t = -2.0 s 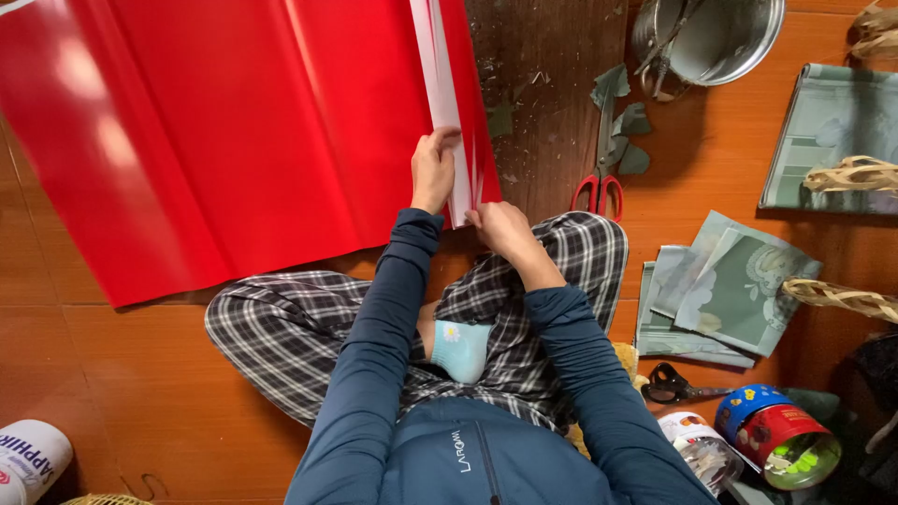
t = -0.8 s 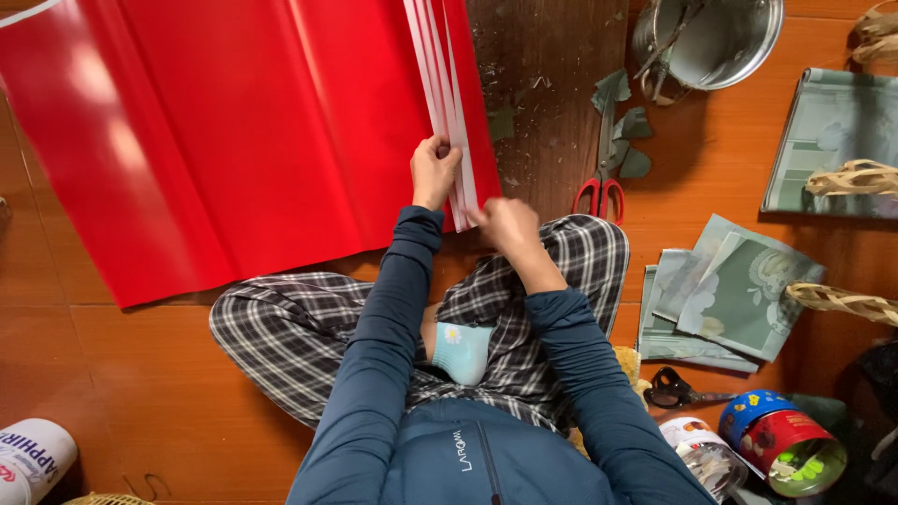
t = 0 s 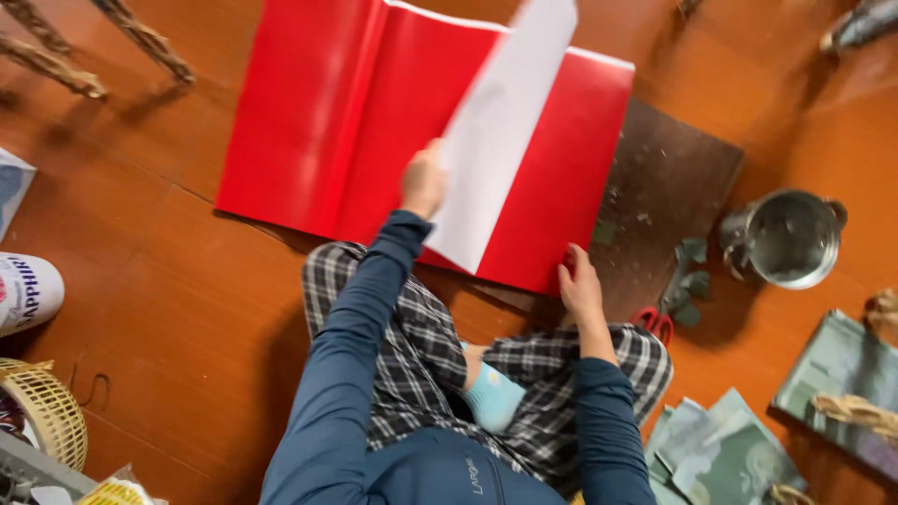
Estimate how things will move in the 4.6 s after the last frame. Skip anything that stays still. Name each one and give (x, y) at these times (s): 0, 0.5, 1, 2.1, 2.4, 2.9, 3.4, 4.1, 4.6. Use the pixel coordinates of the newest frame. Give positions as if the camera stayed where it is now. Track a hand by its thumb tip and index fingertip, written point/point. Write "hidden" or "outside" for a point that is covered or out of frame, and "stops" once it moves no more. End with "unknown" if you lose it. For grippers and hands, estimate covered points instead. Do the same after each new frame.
red paper sheets with white backs: (421, 126) (394, 134) (409, 149) (507, 186) (517, 180) (551, 130) (543, 129) (506, 186) (563, 197)
left hand: (445, 170)/(443, 143) (379, 185)/(369, 157) (399, 201)/(394, 173) (463, 241)/(478, 222) (495, 258)/(496, 228) (490, 252)/(492, 216) (498, 238)/(500, 204) (383, 200)/(354, 173) (514, 249)/(527, 225)
right hand: (559, 268)/(567, 243) (526, 251)/(536, 235) (495, 213)/(499, 210) (521, 266)/(538, 243) (523, 266)/(540, 243) (595, 128)/(629, 116) (523, 278)/(517, 249) (483, 269)/(494, 242) (537, 206)/(524, 222)

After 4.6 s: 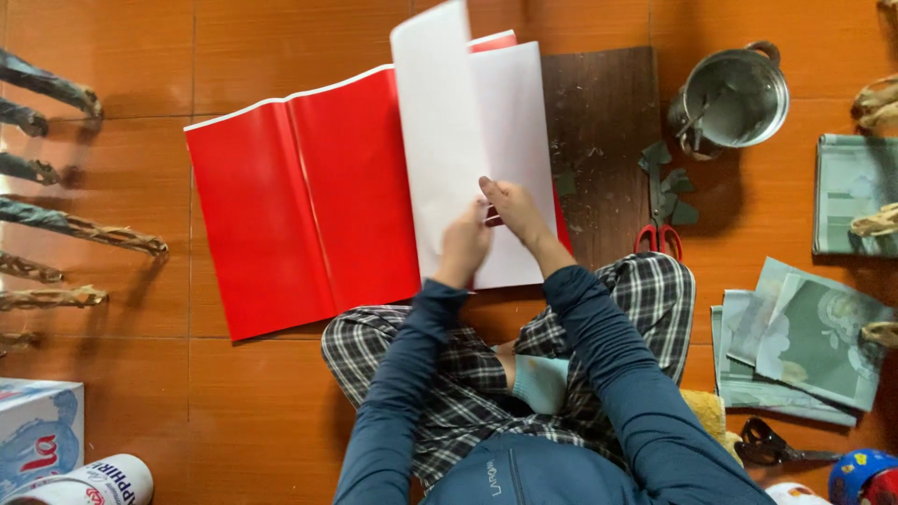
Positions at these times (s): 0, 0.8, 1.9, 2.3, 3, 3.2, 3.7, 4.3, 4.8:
red paper sheets with white backs: (470, 161) (485, 140) (135, 360) (183, 420) (270, 346) stops
red paper sheets with white backs: (344, 203) (344, 203) (344, 203) (344, 203) (352, 167) (356, 168) (353, 166) (363, 157) (367, 158)
left hand: (484, 227)/(483, 199) (471, 223)/(447, 200) (229, 389)/(230, 381) (253, 443)/(223, 469) (499, 219)/(506, 208) (498, 208)/(504, 200) (509, 196)/(494, 195) (514, 186)/(506, 189) (509, 188)/(511, 186)
right hand: (483, 178)/(482, 198) (536, 183)/(547, 164) (552, 192)/(566, 183) (545, 216)/(556, 220) (520, 230)/(523, 253) (508, 244)/(519, 253) (505, 250)/(516, 258) (511, 243)/(521, 258) (513, 243)/(524, 258)

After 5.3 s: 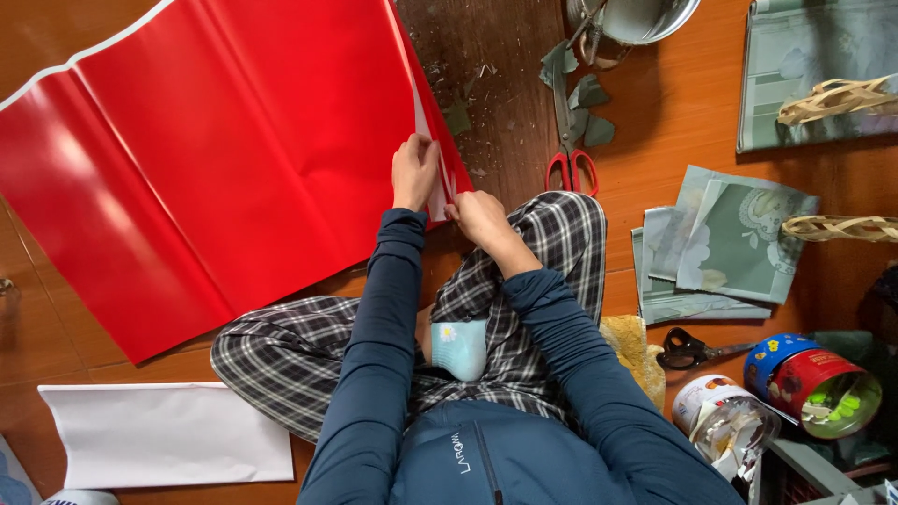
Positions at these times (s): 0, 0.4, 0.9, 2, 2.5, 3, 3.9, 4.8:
red paper sheets with white backs: (236, 154) (232, 163) (226, 159) (224, 187) (210, 200) (209, 203) (307, 180) (344, 148)
left hand: (435, 143)/(433, 143) (424, 158)/(417, 153) (424, 160)/(419, 146) (411, 170)/(401, 168) (250, 248)/(220, 225) (245, 249)/(226, 238) (251, 249)/(207, 260) (369, 234)/(344, 214)
right hand: (449, 208)/(463, 221) (452, 208)/(464, 219) (452, 187)/(460, 171) (438, 198)/(439, 200) (423, 207)/(420, 201) (350, 218)/(372, 201) (460, 196)/(461, 185) (418, 209)/(433, 184)

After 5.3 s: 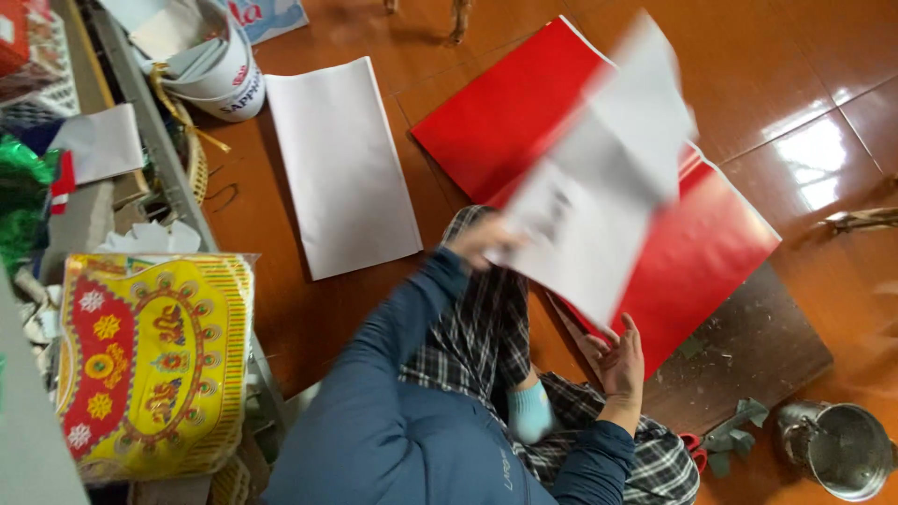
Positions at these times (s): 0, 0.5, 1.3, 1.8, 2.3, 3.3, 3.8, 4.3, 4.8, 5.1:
red paper sheets with white backs: (596, 182) (346, 154) (363, 157) stops
red paper sheets with white backs: (681, 260) (681, 260) (891, 275) (856, 276) (864, 278) (878, 286) (880, 288) (878, 284) outside outside
left hand: (524, 239)/(529, 233) (341, 229)/(305, 217) (585, 332)/(593, 328) (612, 331)/(599, 319) (615, 329)/(603, 319) (616, 328)/(617, 321) (618, 326)/(617, 320) (613, 322)/(613, 318) (610, 320)/(607, 314) (602, 315)/(614, 291)
right hand: (633, 327)/(630, 311) (634, 351)/(644, 342) (587, 350)/(573, 364) (577, 349)/(569, 368) (582, 349)/(574, 367) (582, 346)/(578, 369) (583, 345)/(577, 371) (582, 342)/(575, 368) (590, 350)/(610, 334) (607, 355)/(615, 339)

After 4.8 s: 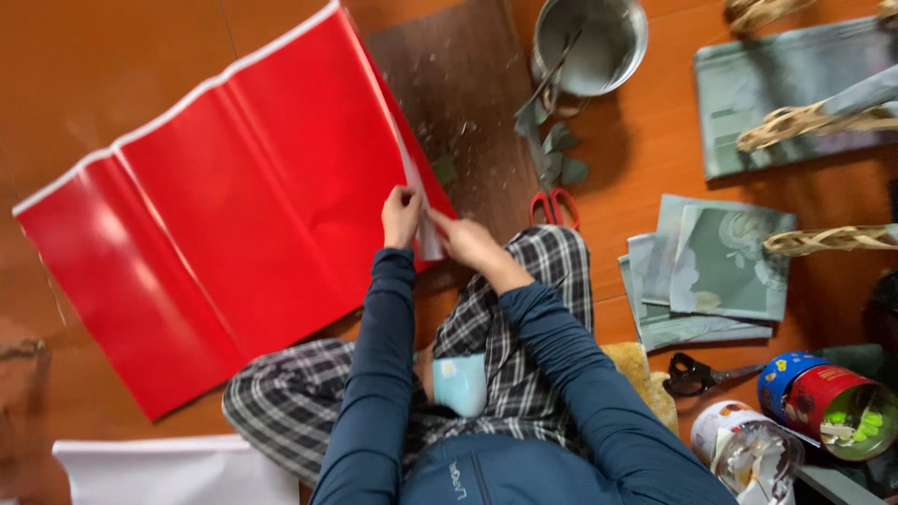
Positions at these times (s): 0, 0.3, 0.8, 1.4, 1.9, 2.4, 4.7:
red paper sheets with white backs: (239, 217) (235, 230) (236, 240) (232, 230) (216, 231) (326, 225) (149, 469)
left hand: (419, 194)/(415, 191) (410, 208)/(387, 184) (256, 313)/(237, 299) (256, 295)/(231, 285) (246, 283)/(214, 286) (257, 300)/(210, 311) (214, 440)/(203, 439)
right hand: (442, 242)/(429, 213) (445, 238)/(432, 218) (453, 251)/(445, 233) (359, 251)/(366, 232) (330, 261)/(318, 248) (456, 242)/(463, 241) (473, 218)/(489, 196)

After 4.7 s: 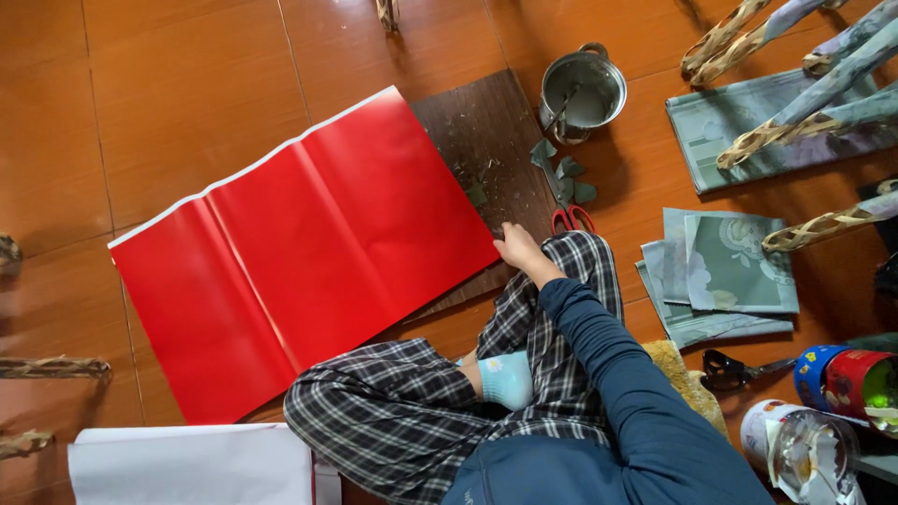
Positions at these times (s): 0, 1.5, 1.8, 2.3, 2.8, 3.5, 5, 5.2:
red paper sheets with white backs: (309, 252) (300, 254) (300, 256) (299, 257) (297, 259) (294, 257) (270, 261) (285, 279)
left hand: (252, 447)/(240, 449) (460, 248)/(449, 253) (456, 246)/(448, 251) (452, 245)/(447, 252) (450, 250)/(446, 258) (437, 252)/(436, 237) (306, 302)/(301, 302) (279, 328)/(284, 332)
right hand: (492, 242)/(503, 227) (465, 289)/(477, 296) (464, 289)/(476, 297) (463, 288)/(477, 297) (461, 290)/(475, 298) (461, 288)/(472, 293) (455, 266)/(453, 254) (440, 278)/(434, 273)

